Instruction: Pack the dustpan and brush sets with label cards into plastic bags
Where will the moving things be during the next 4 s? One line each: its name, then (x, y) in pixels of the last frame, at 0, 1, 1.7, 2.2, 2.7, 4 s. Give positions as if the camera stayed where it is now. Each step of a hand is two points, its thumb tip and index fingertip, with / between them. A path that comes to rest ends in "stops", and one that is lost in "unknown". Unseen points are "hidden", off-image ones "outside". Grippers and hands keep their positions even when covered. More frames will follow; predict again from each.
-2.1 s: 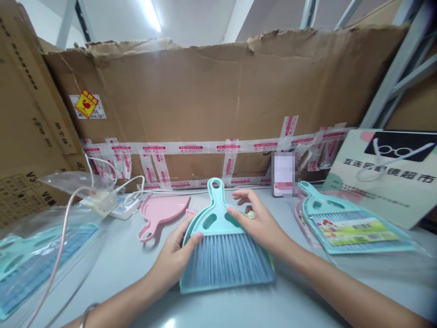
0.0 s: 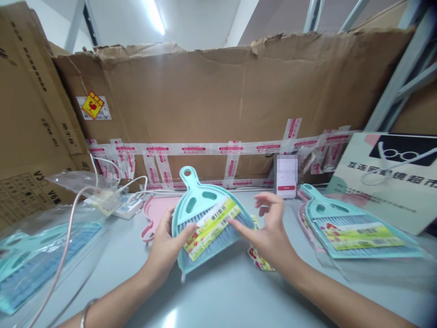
teal dustpan: (207, 221) (223, 218) (243, 226) (244, 223) (244, 232) (208, 271)
teal hand brush with blue bristles: (204, 211) (218, 207) (236, 219) (237, 216) (235, 225) (202, 260)
green and yellow label card: (211, 228) (228, 222) (247, 219) (249, 217) (248, 227) (217, 266)
clear plastic bag: (81, 183) (84, 161) (167, 233) (176, 239) (165, 207) (108, 261)
left hand: (195, 222)/(184, 204) (109, 169)/(102, 157) (152, 202)/(147, 174) (155, 199)/(156, 188) (140, 195)/(139, 189) (130, 206)/(119, 209)
right hand: (233, 219)/(250, 198) (235, 213)/(233, 198) (248, 211)/(243, 205) (250, 208)/(242, 204) (247, 216)/(239, 211) (222, 248)/(210, 236)

